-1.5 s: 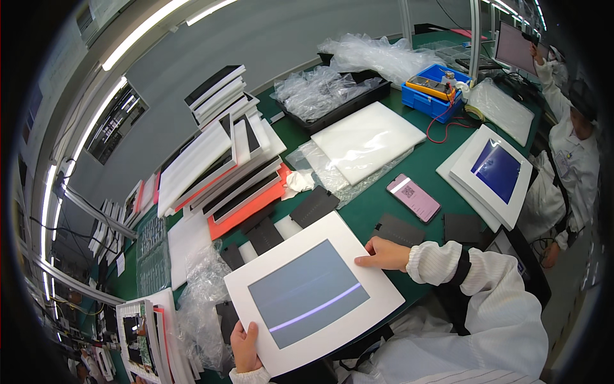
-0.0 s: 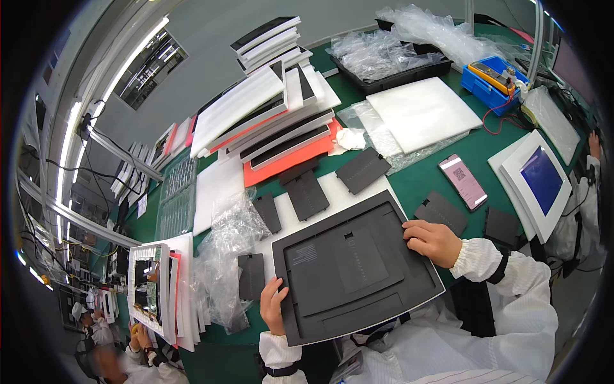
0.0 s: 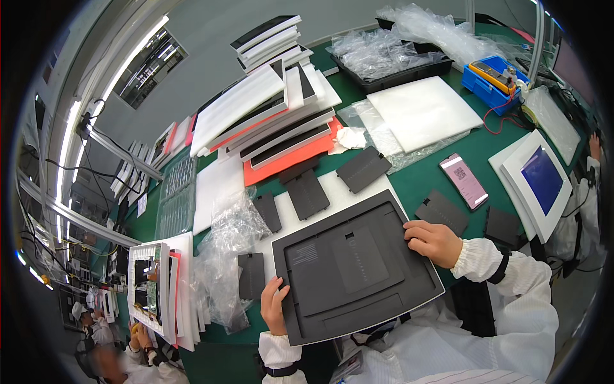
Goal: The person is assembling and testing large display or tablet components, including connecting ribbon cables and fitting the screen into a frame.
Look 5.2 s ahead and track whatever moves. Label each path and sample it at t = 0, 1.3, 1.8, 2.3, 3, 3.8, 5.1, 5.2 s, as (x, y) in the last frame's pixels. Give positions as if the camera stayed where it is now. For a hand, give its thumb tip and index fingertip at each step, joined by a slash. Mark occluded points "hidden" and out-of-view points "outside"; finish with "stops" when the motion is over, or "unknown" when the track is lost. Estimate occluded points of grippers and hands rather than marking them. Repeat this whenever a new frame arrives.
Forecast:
large black back cover: (353, 267) (250, 281) (225, 299) (225, 306) (218, 301) (217, 303) (258, 286) (305, 265)
left hand: (288, 295)/(287, 290) (291, 354)/(257, 340) (277, 360)/(244, 349) (270, 365)/(237, 356) (285, 367)/(254, 357) (281, 369)/(252, 356) (305, 350)/(263, 340) (331, 341)/(304, 333)
right hand: (418, 246)/(416, 244) (403, 230)/(390, 213) (372, 262)/(353, 250) (347, 331)/(349, 327) (334, 330)/(338, 326) (334, 328)/(337, 327) (428, 284)/(432, 280) (424, 284)/(428, 279)

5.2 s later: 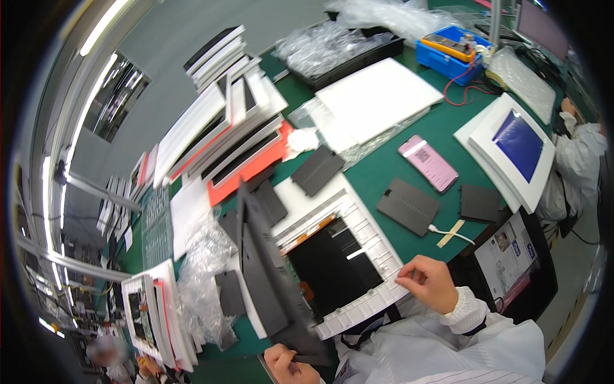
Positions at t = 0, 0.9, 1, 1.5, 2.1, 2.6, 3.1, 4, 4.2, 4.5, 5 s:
white-framed display: (331, 267) (324, 269) (323, 269) (325, 267) (324, 268) (307, 272) (284, 233) (318, 254) (319, 256) (320, 260) (321, 264)
large black back cover: (272, 278) (322, 271) (320, 271) (322, 269) (322, 270) (302, 271) (274, 226) hidden hidden hidden hidden
flat black battery pack: hidden (327, 266) (326, 266) (329, 265) (328, 267) (305, 256) hidden hidden hidden hidden hidden
left hand: (311, 350)/(282, 345) (359, 325)/(353, 320) (359, 325)/(353, 319) (366, 324)/(359, 316) (340, 333)/(339, 327) (306, 339)/(299, 342) (227, 283)/(217, 275) (259, 285)/(265, 285) (264, 290)/(267, 286) (266, 297)/(266, 290) (177, 371)/(172, 362)
right hand: (400, 282)/(404, 276) (392, 269)/(392, 248) (393, 268)/(391, 247) (397, 265)/(389, 245) (413, 289)/(396, 286) (424, 264)/(400, 267) (357, 186)/(351, 174) (358, 204)/(365, 212) (362, 213)/(367, 202) (363, 221)/(367, 199) (431, 192)/(423, 171)

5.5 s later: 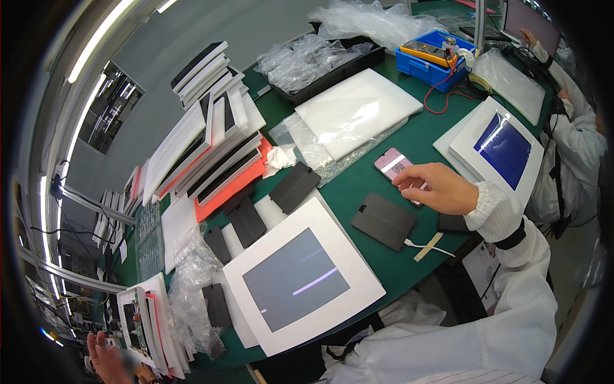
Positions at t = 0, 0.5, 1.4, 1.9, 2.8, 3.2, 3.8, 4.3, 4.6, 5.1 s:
left hand: (98, 351)/(92, 334) outside (330, 337)/(330, 337) (329, 340)/(329, 342) (322, 370)/(318, 375) outside (222, 334)/(223, 330) (294, 375)/(285, 371) (241, 363)/(241, 354) (221, 357)/(223, 349)
right hand: (407, 193)/(401, 184) (410, 274)/(397, 266) (450, 343)/(450, 344) (448, 343)/(447, 346) (483, 376)/(482, 379) (506, 347)/(507, 357) (416, 335)/(422, 327) (349, 319)/(348, 315) (344, 318)/(344, 314) (369, 323)/(368, 322)

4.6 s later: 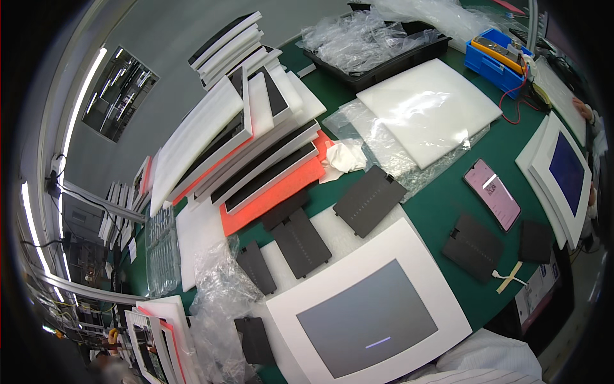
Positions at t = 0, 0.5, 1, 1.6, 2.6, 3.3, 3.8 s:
white-framed display: (367, 320) (367, 320) (367, 320) (367, 320) (367, 320) (367, 320) (364, 302)
flat black battery pack: (472, 248) (472, 248) (472, 248) (473, 247) (476, 241) (432, 337) (465, 258)
white charging cable: (509, 278) (509, 278) (509, 278) (482, 258) (488, 261) (514, 297) (514, 297)
left hand: outside outside (423, 379)/(428, 359) (442, 274)/(441, 245) (456, 244)/(446, 228) (409, 350)/(395, 325) (380, 365)/(379, 355)
right hand: (388, 337)/(388, 333) (415, 344)/(412, 342) (514, 243)/(511, 238) (476, 261)/(485, 253) (489, 266)/(489, 260) (453, 317)/(443, 304) (472, 263)/(482, 242)

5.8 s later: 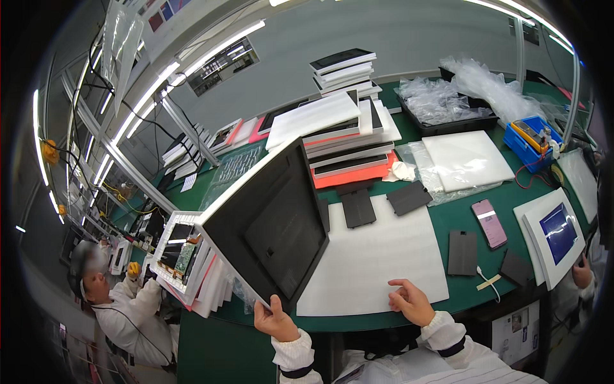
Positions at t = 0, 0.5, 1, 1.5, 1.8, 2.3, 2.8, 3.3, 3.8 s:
white-framed display: (266, 221) (353, 244) (383, 280) (382, 276) (382, 275) (377, 275) (379, 273) (381, 277) (382, 277)
large black back cover: (272, 226) (353, 244) (383, 280) (382, 276) (382, 275) (377, 275) (379, 273) (381, 279) (382, 277)
flat black battery pack: (276, 230) (346, 246) (369, 288) (372, 281) (371, 277) (371, 278) (374, 278) (364, 269) (371, 237)
left hand: (272, 293)/(273, 301) (331, 315)/(321, 291) (331, 335)/(336, 324) (345, 332)/(351, 326) (341, 353)/(347, 357) (377, 334)/(378, 321) (378, 332)/(378, 320) (378, 333)/(379, 323) (372, 333)/(372, 323)
right hand: (392, 294)/(390, 286) (434, 269)/(431, 253) (444, 251)/(438, 241) (437, 265)/(435, 242) (387, 310)/(386, 304) (389, 311)/(386, 306) (387, 311)/(388, 306) (379, 262)/(367, 257) (382, 219)/(384, 219)

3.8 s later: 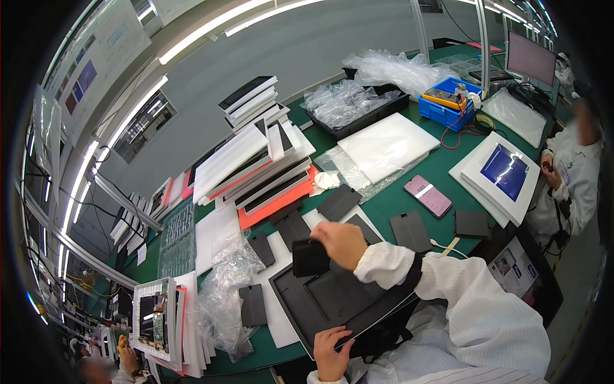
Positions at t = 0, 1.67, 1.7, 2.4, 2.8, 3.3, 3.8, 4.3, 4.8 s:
flat black battery pack: (310, 257) (379, 186) stops
flat black battery pack: (411, 233) (327, 295) (326, 295) (330, 313) (332, 294) stops
left hand: (354, 341)/(350, 333) (355, 343)/(351, 336) (355, 343)/(351, 336) (308, 322)/(305, 313) (339, 319)/(322, 298) (340, 318)/(332, 306) (337, 320)/(331, 313) (336, 320)/(328, 308) (340, 319)/(321, 295)
right hand: (316, 237)/(318, 236) (351, 308)/(306, 279) (350, 308)/(306, 279) (344, 307)/(343, 287) (345, 290)/(345, 294) (345, 291)/(345, 278) (352, 299)/(348, 282) (352, 300)/(347, 280) (355, 309)/(340, 279)

